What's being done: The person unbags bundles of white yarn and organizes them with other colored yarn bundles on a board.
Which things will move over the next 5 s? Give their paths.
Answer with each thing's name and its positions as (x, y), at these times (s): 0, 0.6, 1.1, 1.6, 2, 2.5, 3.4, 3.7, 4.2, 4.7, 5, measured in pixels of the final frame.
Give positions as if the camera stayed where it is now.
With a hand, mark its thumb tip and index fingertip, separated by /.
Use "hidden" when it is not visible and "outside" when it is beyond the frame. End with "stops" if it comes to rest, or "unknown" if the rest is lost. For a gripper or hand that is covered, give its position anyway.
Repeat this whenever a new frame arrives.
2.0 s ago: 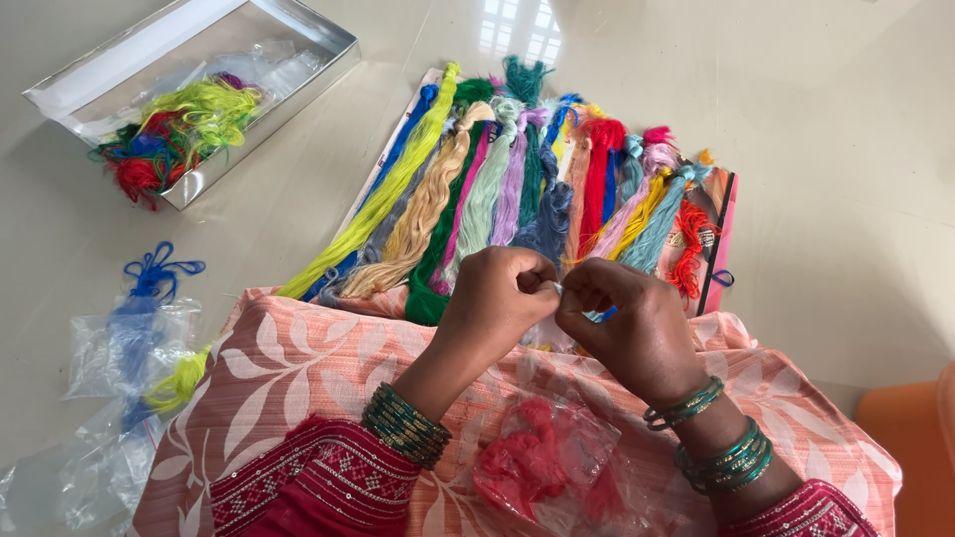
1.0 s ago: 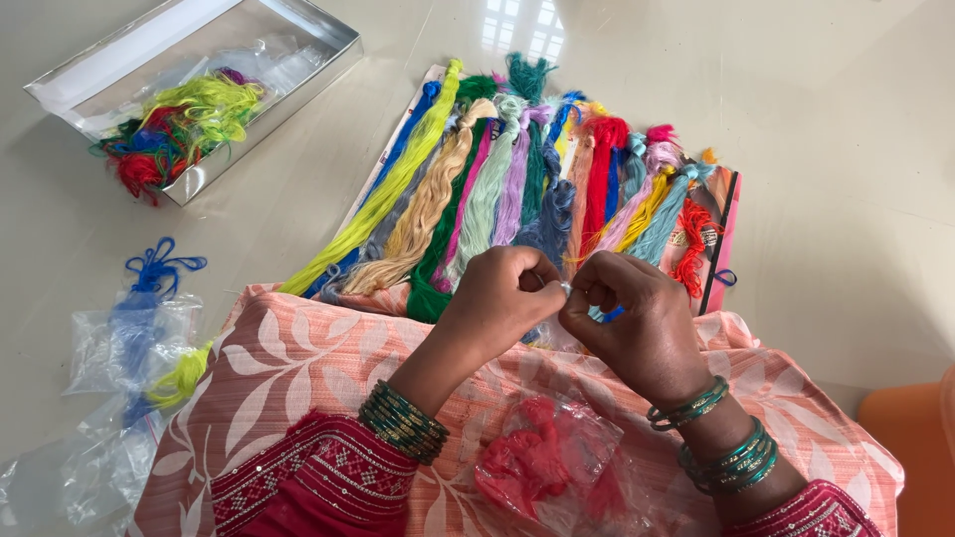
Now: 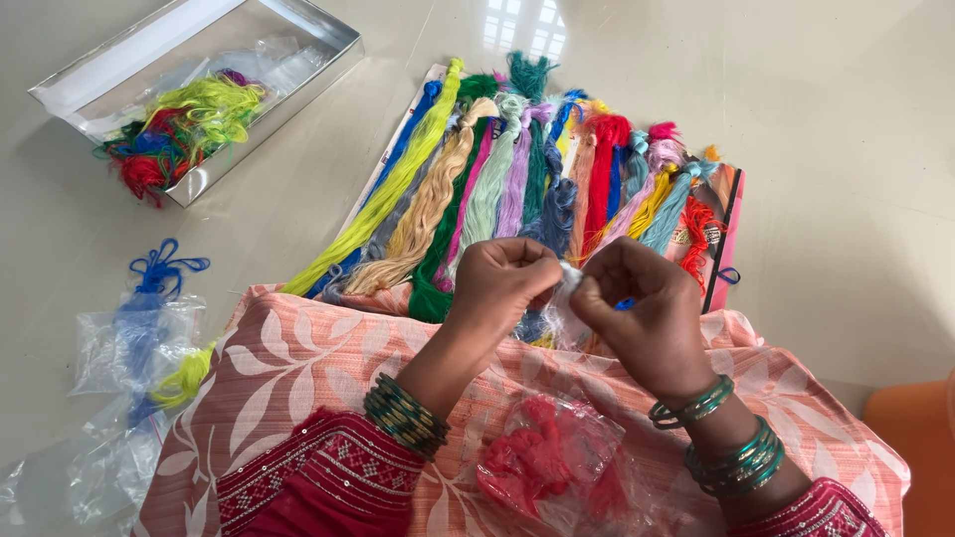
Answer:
left hand: (557, 267)/(560, 274) (554, 272)/(551, 276) (560, 281)/(554, 285) (566, 286)/(553, 290) (565, 284)/(554, 289) (565, 281)/(556, 284) (558, 268)/(554, 266) (557, 267)/(555, 267) (551, 273)/(547, 272) (551, 268)/(551, 290) (559, 284)/(555, 292)
right hand: (582, 286)/(587, 283) (569, 291)/(570, 268) (571, 301)/(571, 274) (573, 301)/(577, 285) (574, 299)/(579, 280) (583, 282)/(582, 280) (575, 278)/(575, 236) (570, 286)/(567, 242) (571, 290)/(570, 259) (578, 298)/(581, 271) (573, 300)/(574, 277)

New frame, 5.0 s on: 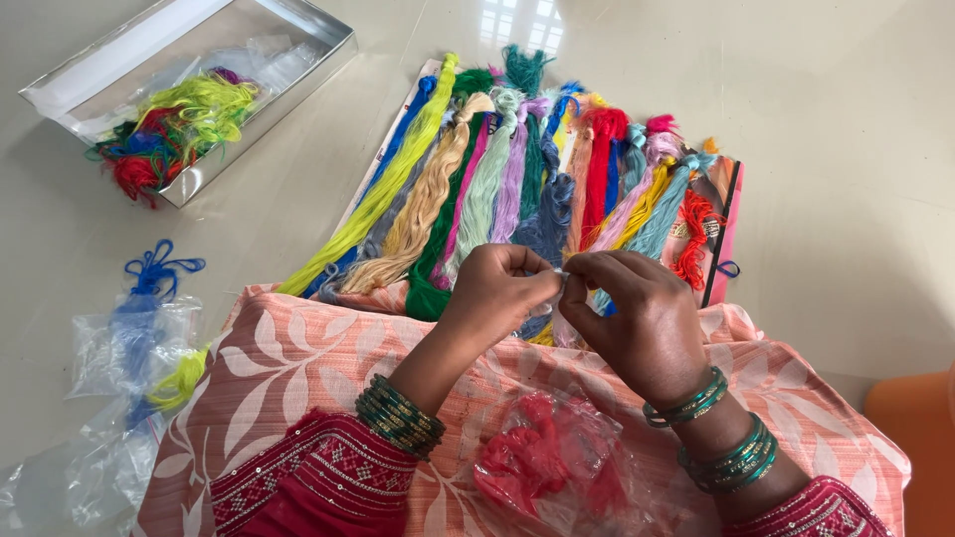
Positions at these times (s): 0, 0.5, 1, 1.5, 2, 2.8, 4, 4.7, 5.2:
white yarn bundle: (561, 277) (565, 280) (558, 276) (555, 283) (552, 281) (540, 295) (563, 283) (555, 273) (554, 268)
left hand: (556, 279)/(553, 287) (555, 268)/(554, 274) (544, 260)/(544, 277) (547, 266)/(545, 279) (546, 261)/(544, 277) (544, 266)/(551, 285) (554, 266)/(564, 270) (550, 264)/(544, 268) (542, 258)/(539, 268)
right hand: (569, 295)/(570, 272) (581, 279)/(577, 265) (570, 288)/(561, 254) (570, 292)/(567, 269) (571, 293)/(566, 274) (551, 316)/(555, 310) (576, 279)/(579, 276) (565, 295)/(568, 271) (568, 292)/(575, 273)

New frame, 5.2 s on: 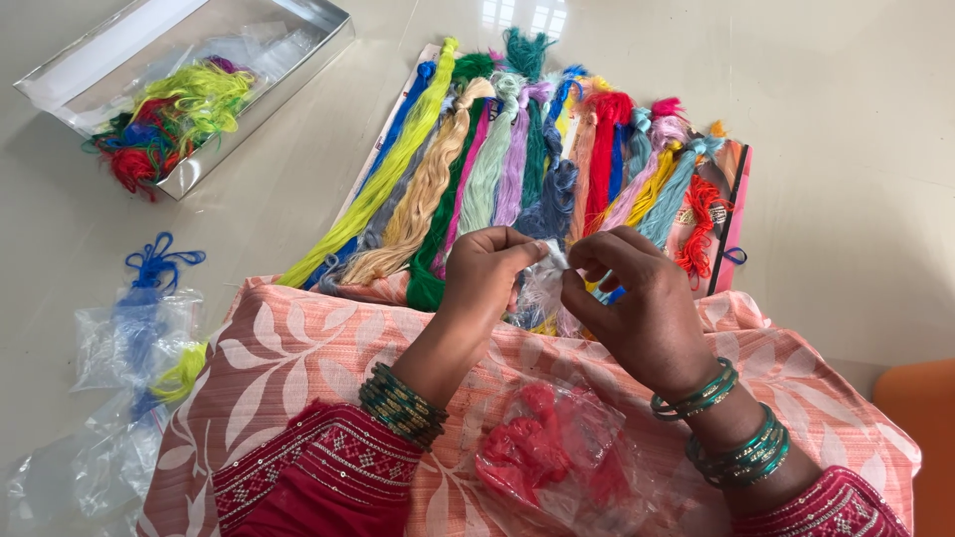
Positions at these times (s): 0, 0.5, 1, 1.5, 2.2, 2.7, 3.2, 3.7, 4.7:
white yarn bundle: (554, 257) (566, 267) (562, 266) (570, 268) (571, 266) (555, 236) (545, 230) (546, 246) (543, 254)
left hand: (542, 246)/(539, 257) (560, 264)/(563, 250) (550, 259)/(556, 264) (558, 251)/(558, 281) (564, 264)/(550, 289) (536, 223)/(541, 231) (536, 222)/(540, 225) (534, 238)/(537, 220) (533, 233)/(539, 212)
right hand: (568, 281)/(575, 262) (577, 281)/(580, 256) (579, 278)/(583, 255) (586, 271)/(591, 252) (593, 266)/(598, 258) (578, 283)/(581, 269) (586, 279)/(583, 255) (564, 292)/(558, 253) (556, 307)/(545, 306)

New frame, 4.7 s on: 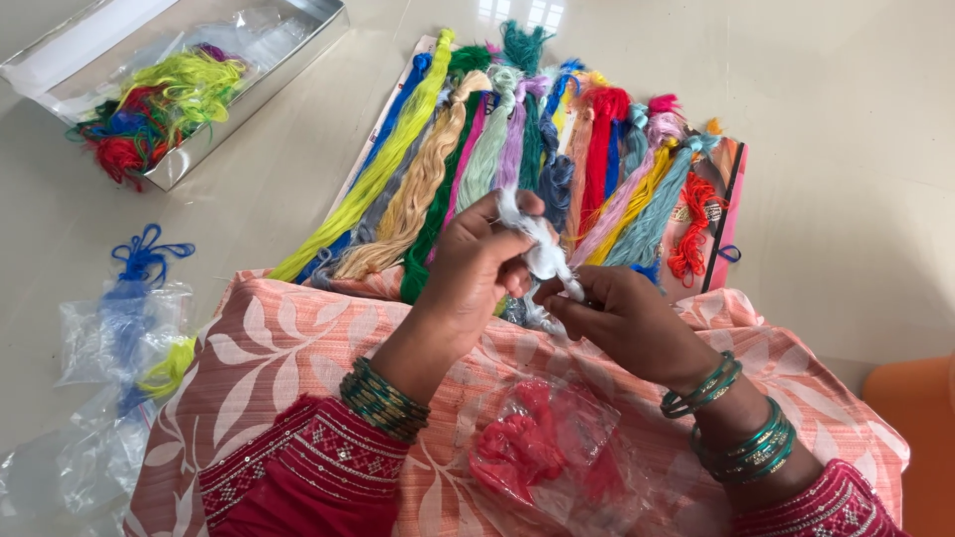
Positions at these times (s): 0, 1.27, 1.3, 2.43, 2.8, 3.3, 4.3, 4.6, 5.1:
white yarn bundle: (540, 251) (541, 255) (542, 254) (545, 260) (531, 253) (533, 269) (528, 260) (536, 245) (525, 247)
left hand: (531, 229)/(538, 209) (528, 233)/(524, 205) (527, 229)/(522, 202) (579, 300)/(579, 217) (533, 264)/(558, 228) (506, 241)/(528, 214) (503, 240)/(524, 216) (521, 226)/(532, 210) (516, 232)/(528, 213)
right hand: (553, 304)/(542, 304) (558, 297)/(558, 290) (560, 296)/(559, 289) (565, 310)/(571, 305) (555, 303)/(555, 295) (552, 305)/(551, 292) (551, 306)/(553, 296) (549, 305)/(547, 297) (556, 279)/(550, 289)

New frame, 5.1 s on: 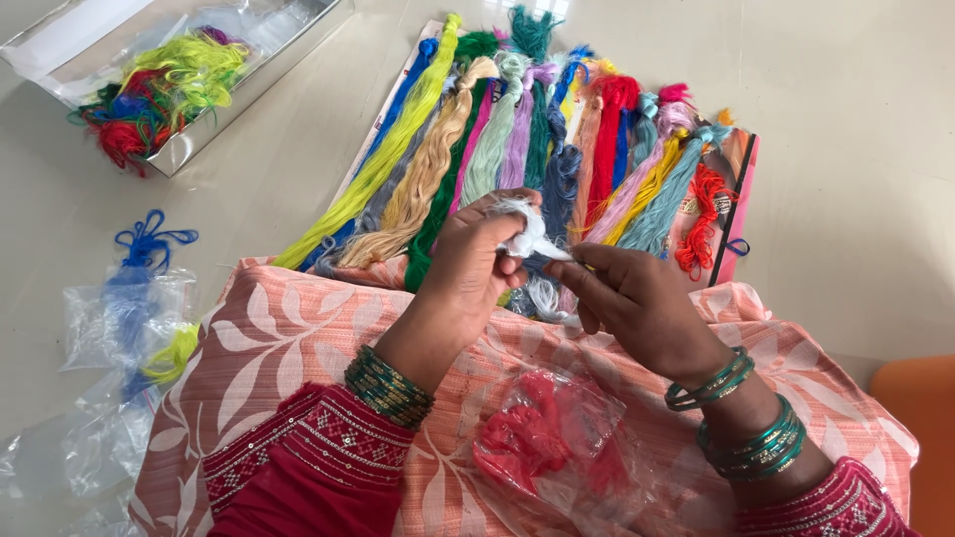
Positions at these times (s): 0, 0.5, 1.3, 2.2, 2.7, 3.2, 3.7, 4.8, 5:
white yarn bundle: (531, 237) (544, 247) (545, 223) (516, 218) (549, 245) (537, 220) (530, 239) (588, 262) (613, 284)
left hand: (522, 222)/(535, 203) (517, 204)/(522, 215) (534, 217)/(524, 213) (473, 194)/(480, 185) (527, 228)/(536, 218) (501, 192)/(509, 194) (459, 166)/(469, 182) (478, 186)/(484, 202) (486, 190)/(487, 207)
right hand: (563, 270)/(556, 281) (584, 256)/(564, 267) (578, 261)/(564, 276) (569, 275)/(561, 284) (597, 254)/(585, 268) (586, 264)/(577, 279) (588, 267)/(580, 282) (653, 252)/(646, 274) (650, 253)/(648, 272)

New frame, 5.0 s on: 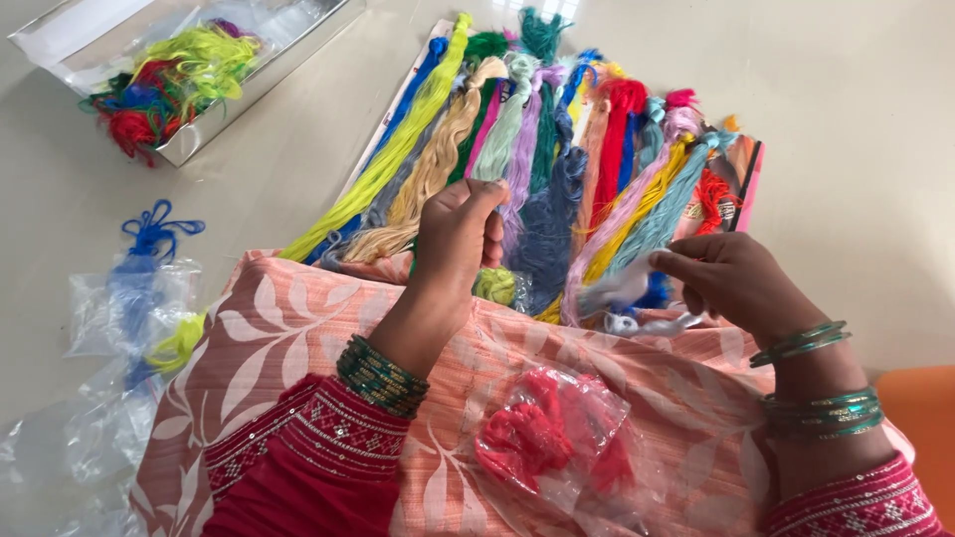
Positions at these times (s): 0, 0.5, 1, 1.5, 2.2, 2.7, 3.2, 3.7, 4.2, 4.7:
white yarn bundle: (622, 285) (594, 271) (569, 249) (551, 243) (539, 252) (590, 315) (602, 308) (590, 283) (598, 260) (589, 286)
left hand: (500, 187)/(501, 205) (577, 261)/(584, 289) (558, 235)/(562, 240) (528, 211)/(533, 208) (508, 172)/(519, 201) (487, 174)/(506, 193) (502, 185)/(521, 200) (579, 244)/(588, 284) (586, 245)/(597, 250) (582, 243)/(579, 239)
right hand: (661, 256)/(657, 274) (612, 276)/(591, 285) (598, 300)/(572, 284) (603, 295)/(586, 284) (597, 305)/(583, 309) (603, 303)/(595, 299) (611, 289)/(626, 315) (602, 276)/(594, 259) (600, 279)/(587, 221) (595, 285)/(598, 201)

